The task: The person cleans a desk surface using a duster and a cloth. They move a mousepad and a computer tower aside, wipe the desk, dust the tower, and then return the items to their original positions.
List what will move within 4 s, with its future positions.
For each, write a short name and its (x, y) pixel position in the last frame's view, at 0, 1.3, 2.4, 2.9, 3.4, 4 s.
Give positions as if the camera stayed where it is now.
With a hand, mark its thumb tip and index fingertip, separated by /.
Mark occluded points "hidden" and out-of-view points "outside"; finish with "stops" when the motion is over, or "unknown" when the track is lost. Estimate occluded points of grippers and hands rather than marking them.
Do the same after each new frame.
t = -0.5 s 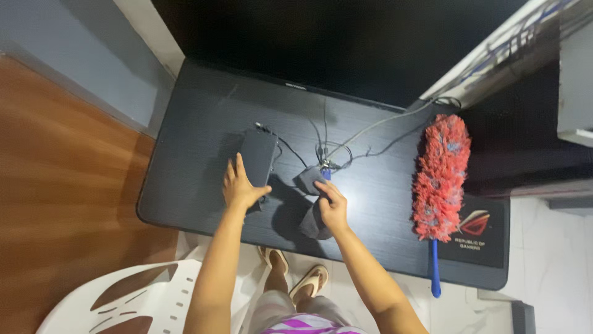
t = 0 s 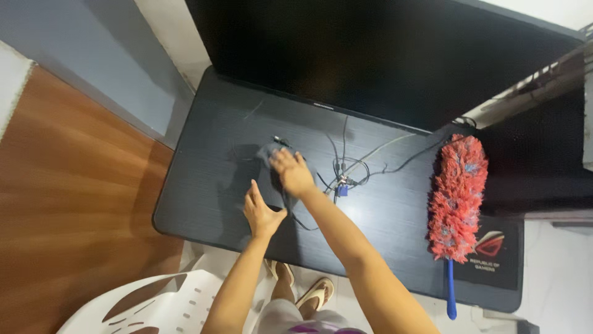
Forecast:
black rectangular power box: (273, 181) (281, 173) (377, 208) (396, 208) stops
gray cleaning cloth: (273, 156) (320, 223) (377, 278) (389, 291) (385, 289) (350, 269)
left hand: (285, 210)/(252, 181) (287, 205)/(262, 168) (375, 235)/(350, 189) (403, 234)/(389, 191) (409, 232)/(392, 192) (265, 236)/(255, 212)
right hand: (282, 177)/(271, 161) (326, 220)/(316, 207) (384, 254)/(378, 245) (399, 272)/(394, 260) (391, 266)/(384, 254) (349, 247)/(341, 237)

